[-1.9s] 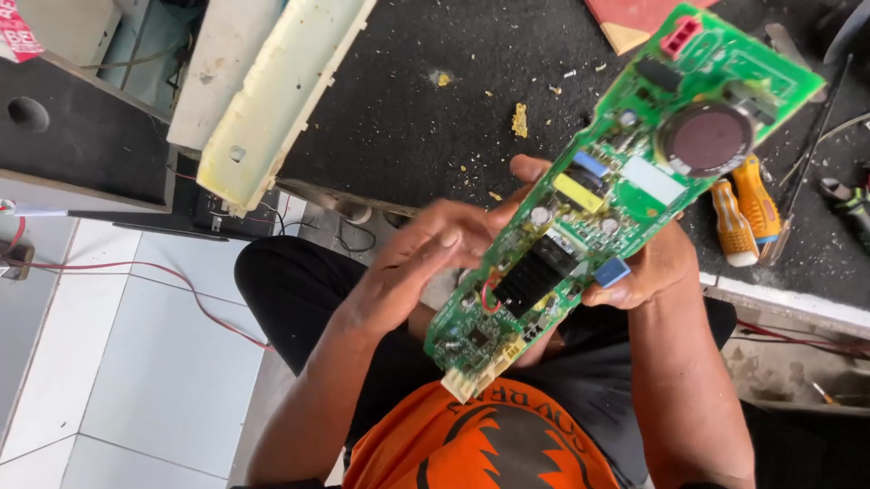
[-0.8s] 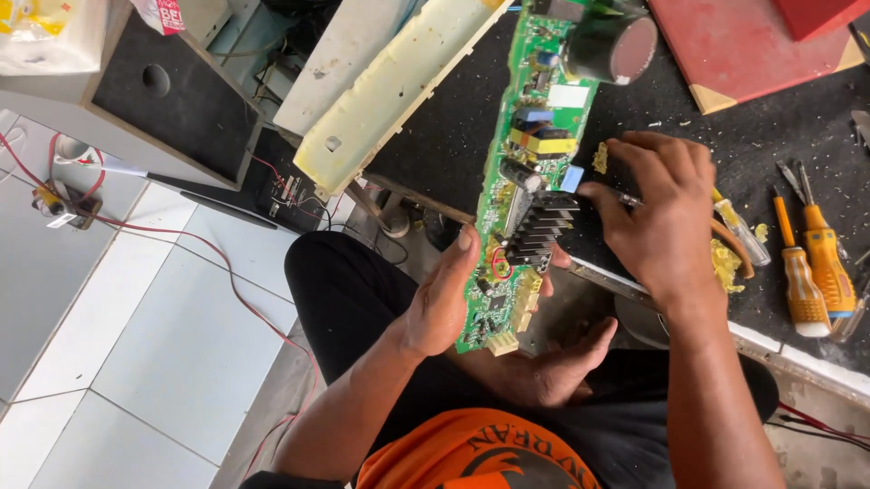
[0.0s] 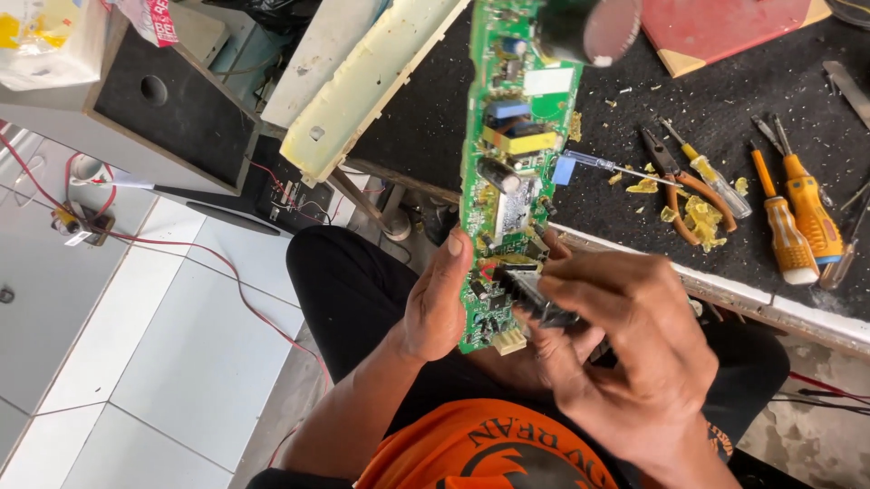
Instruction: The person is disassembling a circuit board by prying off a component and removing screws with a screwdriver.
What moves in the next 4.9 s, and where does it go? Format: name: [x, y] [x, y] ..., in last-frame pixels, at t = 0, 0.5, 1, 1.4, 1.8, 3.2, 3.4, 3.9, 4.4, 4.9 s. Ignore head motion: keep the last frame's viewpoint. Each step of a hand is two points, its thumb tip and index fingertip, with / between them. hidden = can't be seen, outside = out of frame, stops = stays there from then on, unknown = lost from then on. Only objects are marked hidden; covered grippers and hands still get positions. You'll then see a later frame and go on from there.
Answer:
green circuit board: [517, 166] [513, 174] [509, 180] [502, 185] [515, 192] [559, 198] [561, 190] [559, 190] [570, 211] [572, 257]
black finned heatsink: [536, 296] [517, 326] [510, 330] [503, 334] [531, 336] [558, 317] [562, 318] [556, 322] [554, 348] [545, 368]
left hand: [478, 284]/[461, 256] [447, 238]/[569, 269] [449, 248]/[566, 278] [445, 254]/[556, 273] [462, 271]/[542, 252] [493, 278]/[514, 226] [492, 285]/[503, 233] [491, 281]/[507, 229] [477, 303]/[523, 242] [465, 331]/[528, 245]
right hand: [532, 316]/[551, 290] [515, 362]/[524, 341] [507, 360]/[514, 344] [504, 373]/[502, 349] [518, 351]/[543, 313] [515, 325]/[538, 298] [527, 330]/[545, 307] [519, 331]/[546, 311] [549, 364]/[579, 351] [558, 373]/[566, 395]

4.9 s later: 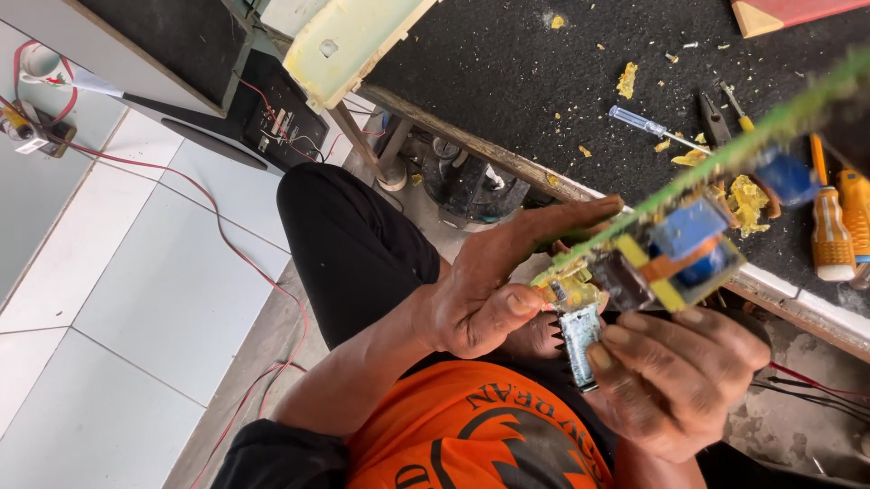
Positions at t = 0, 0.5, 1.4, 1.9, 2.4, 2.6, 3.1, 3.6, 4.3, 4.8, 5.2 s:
green circuit board: [666, 224] [655, 218] [694, 203] [642, 155] [646, 164] [651, 166] [671, 161] [638, 174] [611, 150] [601, 147] [610, 126]
black finned heatsink: [580, 344] [564, 342] [611, 322] [632, 270] [628, 278] [626, 282] [598, 315] [558, 308] [586, 217] [554, 202] [533, 183]
left hand: [524, 298]/[596, 204] [515, 290]/[582, 213] [569, 273]/[619, 197] [554, 286]/[564, 228] [570, 261]/[609, 213] [578, 238]/[621, 206] [574, 231]/[629, 208] [532, 271]/[534, 220] [534, 178]/[542, 154] [526, 203]/[530, 153] [563, 174]/[544, 132]
right hand: [595, 350]/[602, 375] [582, 347]/[567, 363] [597, 328]/[639, 324] [608, 295]/[692, 262] [580, 284]/[611, 245] [575, 287]/[599, 255] [580, 309]/[613, 300] [561, 339]/[567, 323] [558, 273]/[604, 235] [518, 275]/[535, 243] [515, 243]/[526, 221]

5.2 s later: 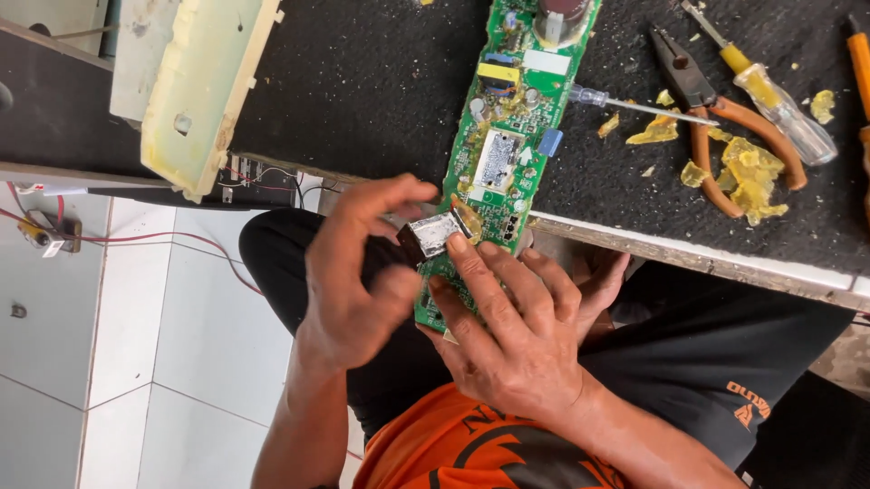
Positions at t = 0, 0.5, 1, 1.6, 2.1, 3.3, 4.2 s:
black finned heatsink: [432, 238] [417, 209] [417, 200] [415, 190] [414, 191] [411, 189] [405, 184]
left hand: [413, 272]/[413, 185] [409, 226]/[406, 171] [402, 215]/[400, 157] [402, 200]/[408, 142] [398, 202]/[402, 144] [408, 205]/[411, 166] [392, 197]/[396, 140]
right hand: [421, 324]/[435, 287] [411, 363]/[445, 287] [448, 229]/[455, 214] [448, 215]/[442, 211] [449, 210]/[447, 207] [463, 192]/[448, 196] [479, 193]/[452, 194]

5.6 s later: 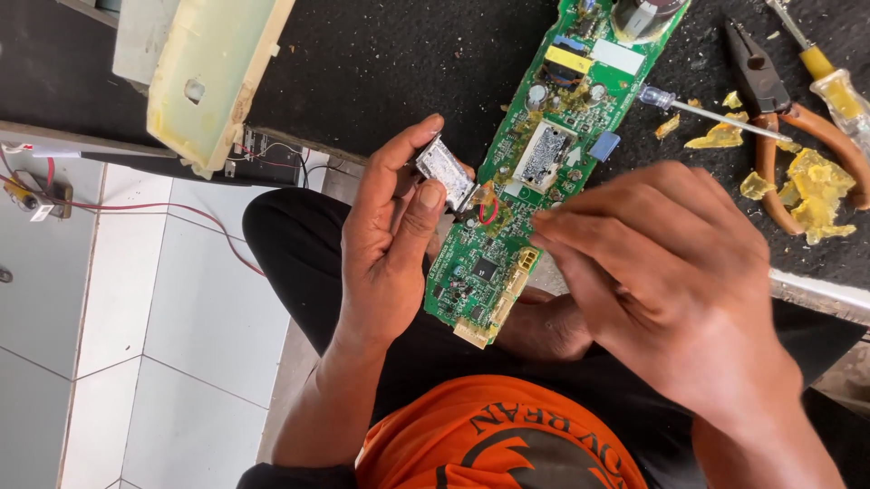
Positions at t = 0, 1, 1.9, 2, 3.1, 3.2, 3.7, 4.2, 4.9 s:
green circuit board: [555, 136] [555, 136] [555, 136] [555, 136] [555, 136] [555, 136] [555, 136] [548, 124] [527, 110]
black finned heatsink: [446, 171] [444, 165] [443, 172] [442, 174] [423, 170] [422, 169] [426, 167] [413, 182] [421, 184]
left hand: [433, 190]/[435, 124] [429, 174]/[434, 123] [428, 184]/[427, 128] [426, 184]/[428, 128] [401, 181]/[414, 124] [400, 183]/[413, 122] [399, 178]/[409, 115] [390, 201]/[401, 130] [402, 207]/[397, 133]
right hand: [539, 236]/[547, 234] [480, 189]/[480, 185] [483, 187]/[478, 189] [484, 192]/[480, 192] [525, 163]/[525, 165] [525, 170]/[525, 169] [540, 274]/[570, 265] [522, 279]/[522, 239] [545, 218]/[559, 202]

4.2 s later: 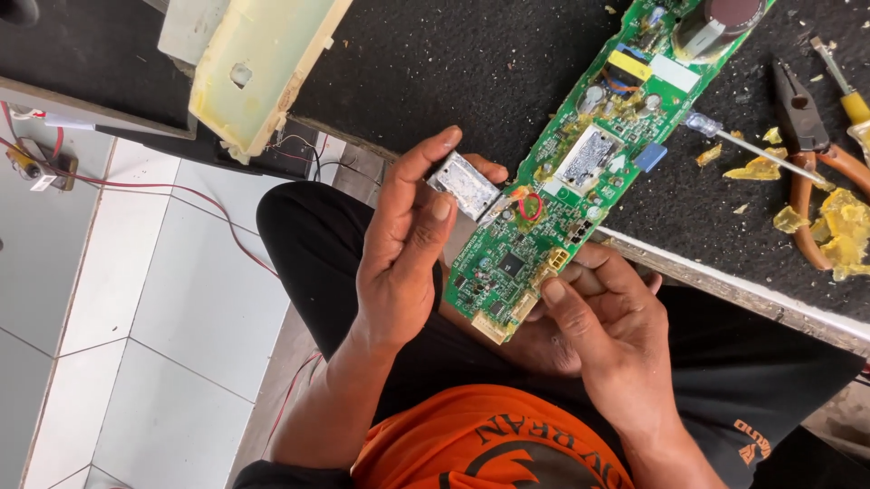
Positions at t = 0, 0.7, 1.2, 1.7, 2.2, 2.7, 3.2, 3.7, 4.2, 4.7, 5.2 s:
green circuit board: [598, 143] [604, 128] [604, 128] [604, 128] [604, 128] [604, 128] [604, 128] [679, 92] [785, 40] [744, 60] [744, 60]
black finned heatsink: [466, 186] [477, 189] [489, 180] [489, 166] [489, 157] [493, 161] [482, 186] [527, 185] [699, 118] outside [844, 48]
left hand: [445, 203]/[457, 135] [458, 210]/[457, 137] [467, 199]/[492, 130] [491, 184]/[483, 111] [495, 156]/[493, 106] [493, 167]/[485, 120] [495, 207]/[496, 145] [535, 214]/[522, 157] [703, 162]/[693, 95] outside [855, 73]/[826, 35]
right hand: [553, 291]/[553, 251] [593, 233]/[610, 218] [527, 199]/[536, 196] [542, 184]/[552, 189] [541, 173]/[551, 193] [580, 180]/[586, 177] [468, 353]/[513, 297] [631, 298]/[635, 274] outside [778, 322]/[731, 274] [639, 282]/[706, 216]

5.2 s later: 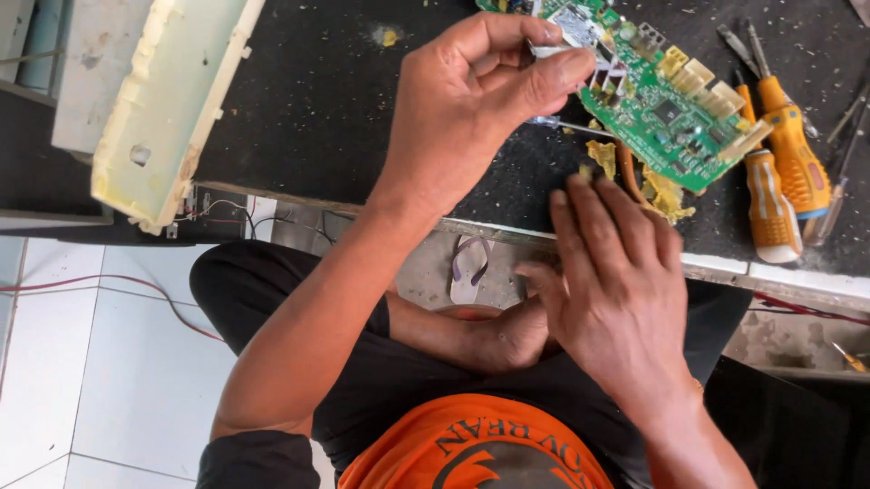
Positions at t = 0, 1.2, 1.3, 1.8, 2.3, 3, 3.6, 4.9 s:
black finned heatsink: [571, 57] [454, 110] [458, 117] [459, 129] [465, 126] [460, 140] [450, 134] [422, 172]
small screwdriver with clear blue handle: [571, 126] [571, 126] [571, 126] [571, 126] [571, 126] [571, 126] [596, 132] [676, 64]
left hand: [576, 73]/[565, 49] [456, 127]/[450, 93] [461, 133]/[454, 102] [463, 151]/[451, 111] [471, 148]/[459, 107] [466, 164]/[454, 124] [453, 154]/[445, 120] [425, 188]/[438, 150]
right hand: [521, 259]/[554, 193] [508, 260]/[462, 213] [509, 250]/[450, 202] [493, 277]/[483, 263] [443, 250]/[439, 196] [552, 279]/[547, 278] [623, 138]/[615, 125] [675, 112]/[656, 86]

